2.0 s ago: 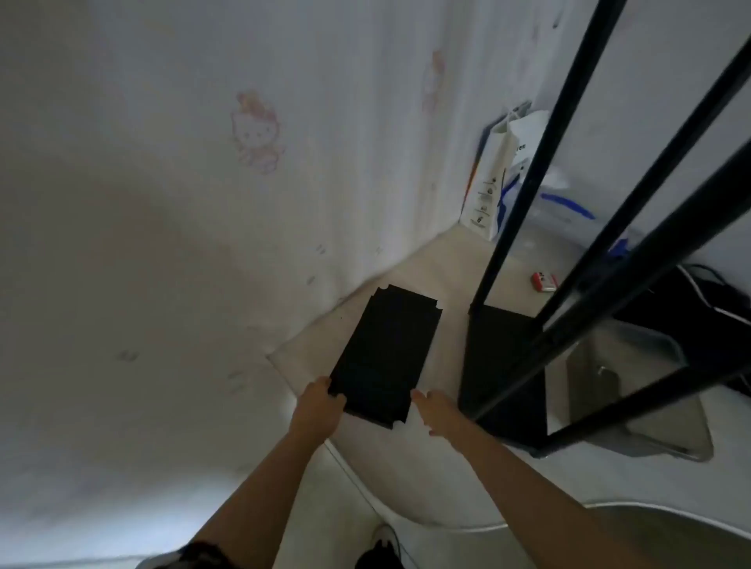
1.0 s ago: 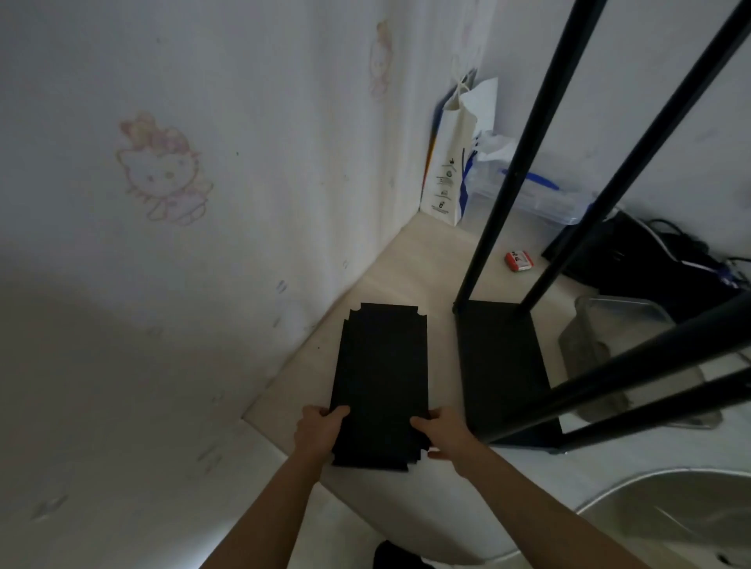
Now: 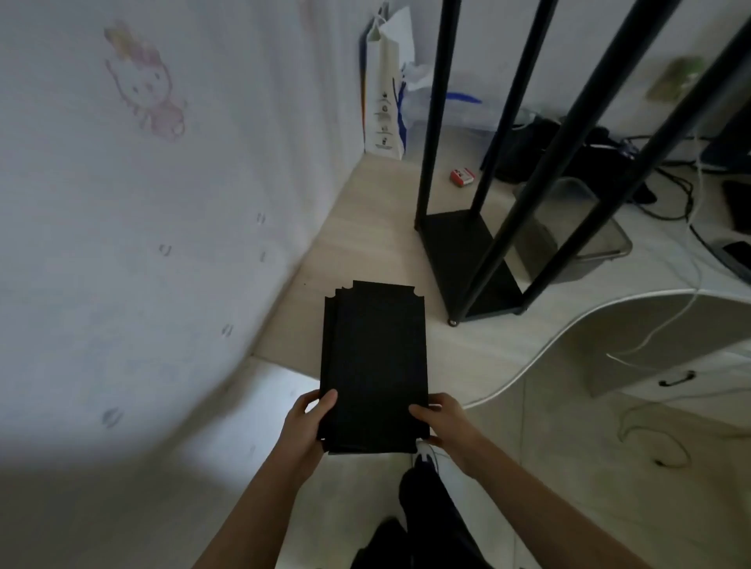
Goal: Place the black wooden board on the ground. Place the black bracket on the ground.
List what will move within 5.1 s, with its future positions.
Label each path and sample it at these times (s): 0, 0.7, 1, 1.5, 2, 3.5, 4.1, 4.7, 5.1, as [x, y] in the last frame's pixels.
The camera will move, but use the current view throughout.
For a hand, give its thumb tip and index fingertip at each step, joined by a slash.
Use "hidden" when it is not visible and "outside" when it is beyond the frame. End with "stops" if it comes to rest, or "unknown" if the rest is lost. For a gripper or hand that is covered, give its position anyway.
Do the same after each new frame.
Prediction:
stack of black wooden boards: [375, 367] [595, 520] outside outside outside outside outside stops
left hand: [336, 394]/[335, 392] [529, 520]/[520, 493] outside/[692, 561] outside outside outside outside outside outside
right hand: [408, 408]/[420, 401] outside outside outside outside outside outside outside outside

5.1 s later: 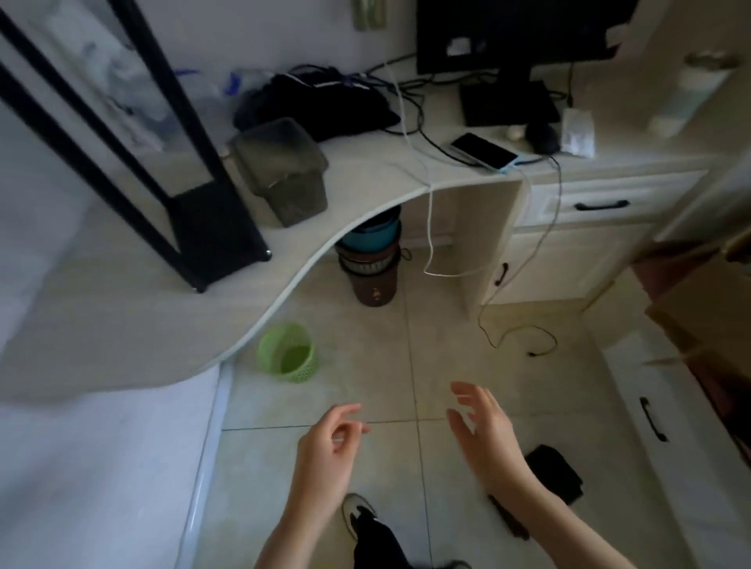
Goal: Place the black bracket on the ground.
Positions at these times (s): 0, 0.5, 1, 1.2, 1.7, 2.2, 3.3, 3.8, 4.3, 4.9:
black four-post bracket: [216, 232] [216, 232] [216, 232] [216, 232] [202, 235] [206, 239] [223, 322] [264, 398] [417, 455] outside
left hand: [353, 424]/[363, 412] [172, 378]/[171, 358] [82, 268]/[84, 248] [21, 192]/[17, 171] outside [16, 126]/[9, 102] outside outside [384, 341]/[353, 332] outside
right hand: [451, 410]/[449, 385] [301, 319]/[296, 300] [216, 215]/[206, 198] [184, 149]/[168, 127] [112, 48]/[102, 65] [119, 52]/[107, 62] outside outside/[2, 120] [673, 351]/[687, 328] outside

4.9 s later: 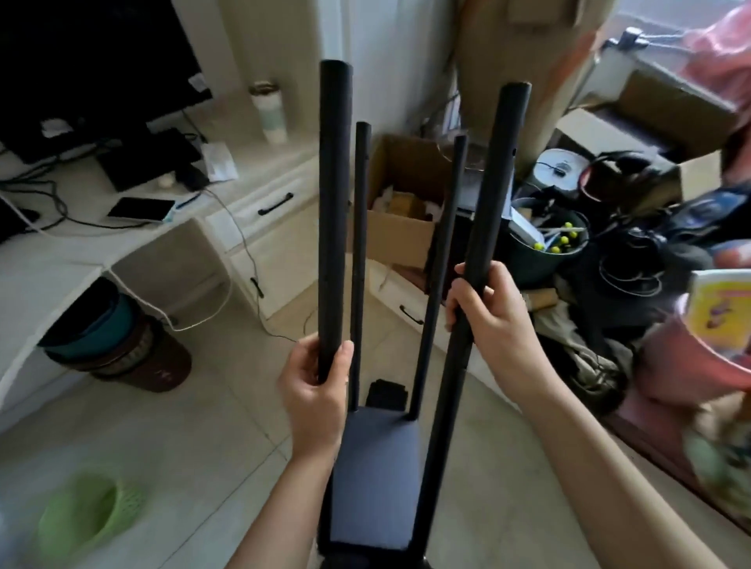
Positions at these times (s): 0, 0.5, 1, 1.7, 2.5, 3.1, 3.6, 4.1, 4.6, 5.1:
black four-post bracket: [375, 475] [425, 498] [465, 523] [482, 497] [482, 482] [479, 481] [488, 485] stops
left hand: [346, 344]/[341, 348] [432, 355]/[434, 348] [511, 439]/[516, 428] [517, 452]/[522, 448] [493, 483]/[497, 472] [491, 498]/[501, 491] [489, 506]/[504, 501] [496, 531]/[500, 512] [494, 520]/[501, 505] [349, 486]/[357, 473]
right hand: [456, 281]/[458, 278] [508, 385]/[510, 383] [590, 475]/[602, 469] [575, 499]/[584, 488] [547, 517]/[547, 500] [547, 560]/[550, 547] [554, 566]/[559, 555] outside/[559, 564] outside/[571, 549] [413, 509]/[415, 493]

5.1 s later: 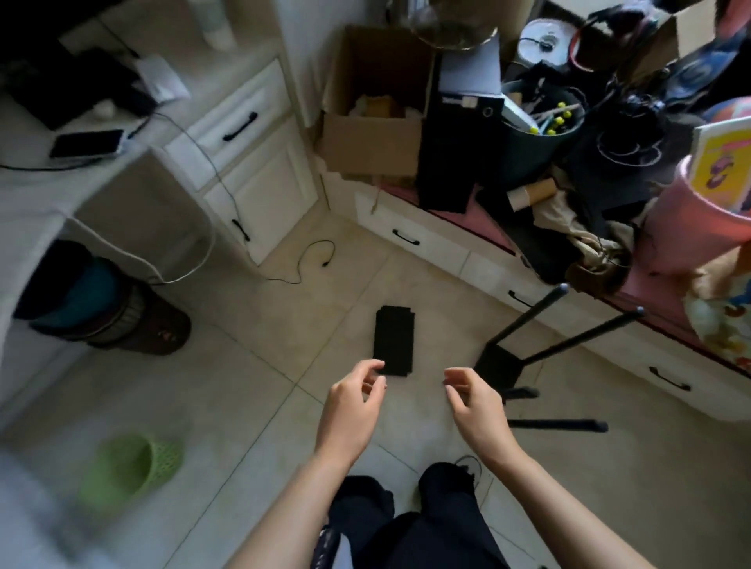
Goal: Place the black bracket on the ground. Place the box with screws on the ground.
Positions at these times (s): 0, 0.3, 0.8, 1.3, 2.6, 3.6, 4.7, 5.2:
translucent gray box with screws: hidden outside outside outside outside outside [267, 363] [445, 378]
left hand: [380, 377]/[386, 364] [222, 416]/[227, 402] outside outside outside outside [173, 362]/[165, 351] [372, 362]/[367, 347]
right hand: [447, 386]/[445, 372] [308, 394]/[307, 382] [109, 391]/[109, 387] outside outside outside [330, 356]/[334, 342] [529, 399]/[527, 378]

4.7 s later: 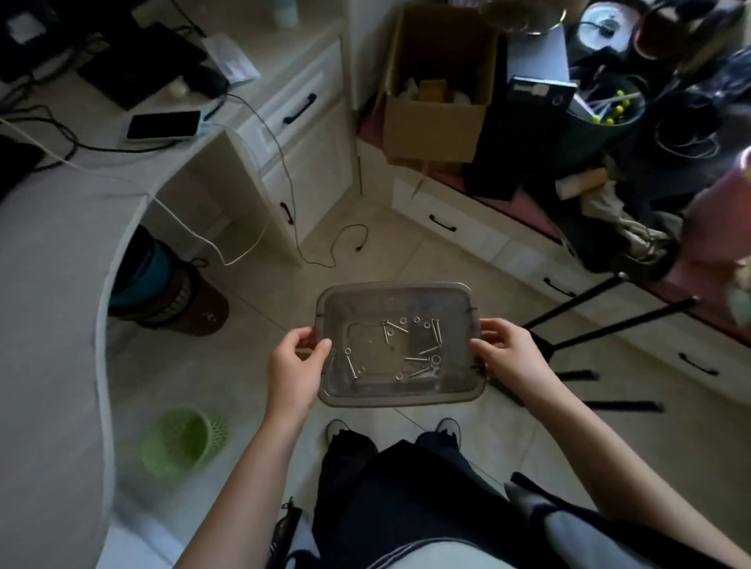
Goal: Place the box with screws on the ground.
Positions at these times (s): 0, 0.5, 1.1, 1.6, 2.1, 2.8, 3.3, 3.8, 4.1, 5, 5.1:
translucent gray box with screws: [399, 344] [580, 364] [707, 454] outside outside [634, 471] [599, 449] [594, 451] [596, 453] [615, 445] [614, 446]
left hand: [325, 340]/[316, 329] [504, 347]/[499, 332] [632, 396]/[638, 386] [730, 473]/[731, 466] [738, 506]/[727, 497] [601, 451]/[589, 452] [576, 445]/[570, 447] [571, 444]/[565, 449] [573, 431]/[564, 421] [586, 433]/[589, 427] [586, 434]/[587, 426]
right hand: [471, 340]/[468, 326] [661, 386]/[653, 366] outside outside outside [678, 497]/[677, 483] [636, 464]/[640, 453] [634, 465]/[643, 458] [607, 476]/[615, 481] [625, 467]/[629, 464] [625, 468]/[629, 465]

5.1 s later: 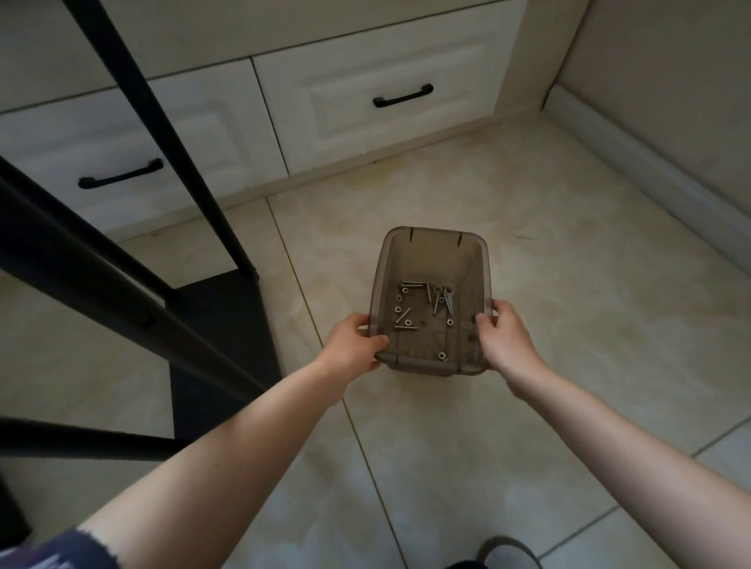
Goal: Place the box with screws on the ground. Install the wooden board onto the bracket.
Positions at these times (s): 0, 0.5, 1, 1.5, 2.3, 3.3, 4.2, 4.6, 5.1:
black four-post bracket: [223, 352] [223, 352] [223, 352] [236, 352] [235, 367] [232, 372] [238, 376] [233, 375] [242, 382]
left hand: [382, 338]/[376, 322] [299, 408]/[294, 387] [1, 500]/[7, 500] outside outside outside outside outside outside
right hand: [481, 313]/[482, 302] [485, 335]/[485, 304] [201, 359]/[222, 292] [88, 302]/[107, 296] outside outside/[50, 267] [180, 136]/[198, 107] [148, 229]/[141, 202] [140, 231]/[158, 199]

